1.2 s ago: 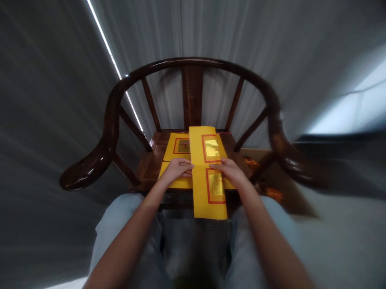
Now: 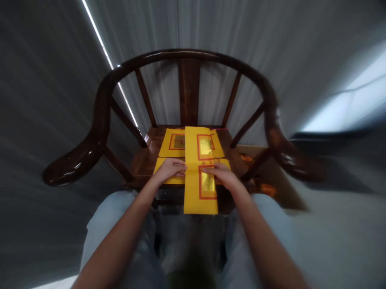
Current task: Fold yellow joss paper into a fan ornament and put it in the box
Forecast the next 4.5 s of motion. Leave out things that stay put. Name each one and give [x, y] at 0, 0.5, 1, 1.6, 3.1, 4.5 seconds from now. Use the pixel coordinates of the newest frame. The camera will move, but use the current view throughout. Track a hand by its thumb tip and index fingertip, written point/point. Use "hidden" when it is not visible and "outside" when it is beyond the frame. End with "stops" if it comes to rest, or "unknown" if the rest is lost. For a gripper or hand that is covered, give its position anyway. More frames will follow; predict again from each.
yellow joss paper sheet with gold foil: [200, 165] [201, 153] [200, 152] [201, 147] [203, 144] [201, 143]
left hand: [191, 166]/[188, 164] [196, 168]/[195, 168] [194, 172]/[193, 172] [195, 174]/[189, 172] [194, 173]/[191, 169] [192, 159]/[189, 157]
right hand: [202, 168]/[200, 165] [203, 156]/[203, 156] [202, 157]/[202, 156] [203, 167]/[202, 163] [206, 159]/[205, 158] [205, 159]/[204, 158]

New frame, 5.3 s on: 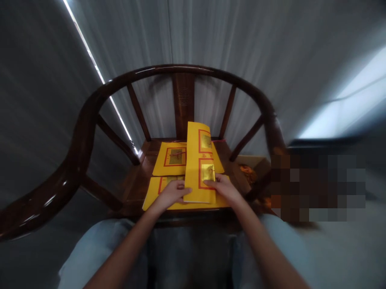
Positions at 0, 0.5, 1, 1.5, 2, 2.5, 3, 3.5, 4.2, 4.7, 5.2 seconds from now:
yellow joss paper sheet with gold foil: [200, 161] [200, 165] [197, 163] [199, 159] [199, 162] [199, 161] [199, 162] [197, 164] [197, 169] stops
left hand: [196, 190]/[192, 188] [192, 200]/[187, 196] [191, 200]/[185, 196] [193, 196]/[188, 191] [194, 200]/[189, 195] [195, 191]/[192, 190] [196, 193]/[192, 192] [195, 194]/[189, 194] stops
right hand: [204, 181]/[203, 178] [204, 186]/[202, 182] [203, 184]/[202, 181] [204, 180]/[203, 177] [205, 181]/[204, 179] [206, 182]/[203, 178] [206, 182]/[203, 179] [204, 183]/[202, 180] [206, 177]/[204, 166] [199, 180]/[198, 169] [198, 180]/[197, 170]

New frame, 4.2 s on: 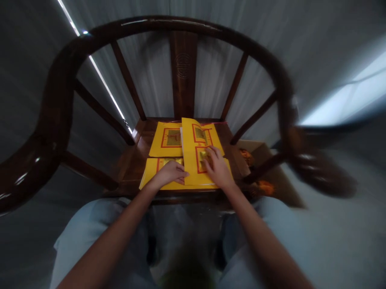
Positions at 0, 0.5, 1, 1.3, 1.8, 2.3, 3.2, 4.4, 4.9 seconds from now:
left hand: [194, 176]/[188, 176] [193, 176]/[187, 176] [193, 175]/[185, 176] [194, 170]/[188, 172] [196, 170]/[188, 171] [194, 176]/[185, 176] [194, 171]/[195, 161] stops
right hand: [206, 159]/[204, 147] [198, 162]/[197, 151] [196, 162]/[196, 152] [196, 163]/[195, 152] [193, 164]/[196, 152] [193, 162]/[197, 152] [197, 161]/[198, 151] [189, 132]/[198, 128] [186, 129]/[198, 125]

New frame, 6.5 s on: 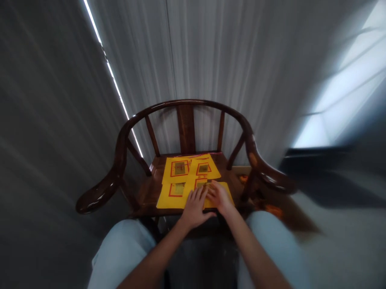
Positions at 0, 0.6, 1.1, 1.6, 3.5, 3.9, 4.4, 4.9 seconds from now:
yellow joss paper sheet with gold foil: [200, 180] [193, 171] [194, 177] [196, 192] hidden hidden hidden hidden
stack of folded yellow joss papers: [181, 196] [181, 196] [181, 196] [181, 196] [195, 203] [193, 181] [192, 176] [190, 175]
left hand: [214, 212]/[208, 188] [167, 170]/[170, 172] [170, 170]/[169, 172] [166, 187]/[167, 180] [169, 200]/[170, 195] [170, 177]/[169, 175] [165, 170]/[165, 170] [153, 169]/[160, 170]
right hand: [213, 183]/[212, 181] [216, 172]/[215, 170] [217, 176]/[217, 172] [224, 185]/[225, 178] [214, 191]/[214, 189] [215, 172]/[216, 169] [215, 174]/[223, 160] [217, 170]/[220, 170]

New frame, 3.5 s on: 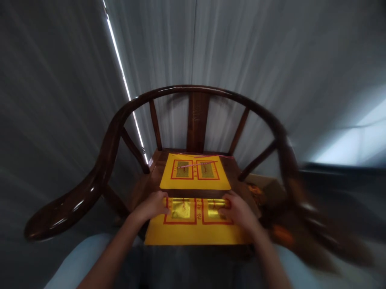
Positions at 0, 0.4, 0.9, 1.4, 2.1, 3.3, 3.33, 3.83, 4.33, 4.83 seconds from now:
stack of folded yellow joss papers: [198, 219] [201, 195] [199, 188] [197, 184] [201, 214] [194, 218] [193, 219] [196, 215] [193, 214] [194, 219]
left hand: [167, 209]/[168, 202] [172, 184]/[171, 181] [166, 174]/[167, 173] [151, 171]/[161, 172] [167, 181]/[167, 187] [202, 201]/[204, 195] [202, 201]/[205, 195] [203, 201]/[209, 196] [197, 201]/[201, 200] [191, 181]/[191, 182]
right hand: [223, 208]/[224, 206] [231, 188]/[232, 183] [230, 190]/[242, 172] [233, 185]/[235, 184] [235, 193]/[238, 200] [205, 191]/[205, 181] [205, 191]/[204, 181] [207, 184]/[206, 184] [207, 179]/[207, 182] [212, 167]/[210, 170]

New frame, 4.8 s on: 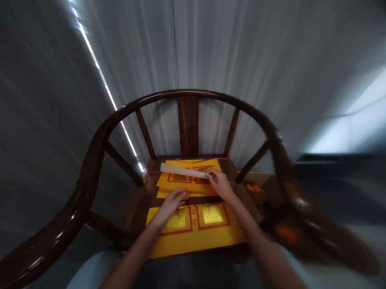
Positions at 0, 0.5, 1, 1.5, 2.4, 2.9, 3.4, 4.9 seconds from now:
yellow joss paper sheet with gold foil: [189, 172] [190, 180] [193, 174] [198, 208] [199, 205] [196, 213] [194, 211] [210, 249]
left hand: [186, 190]/[187, 191] [171, 179]/[182, 179] [171, 179]/[176, 176] [185, 195]/[182, 189] [180, 192]/[174, 181] [186, 203]/[184, 200] unknown
right hand: [206, 173]/[205, 177] [205, 186]/[202, 186] [228, 178]/[227, 178] [230, 203]/[225, 204] [222, 215]/[221, 202] [221, 220]/[214, 204] [219, 217]/[215, 203] [215, 194]/[214, 190]

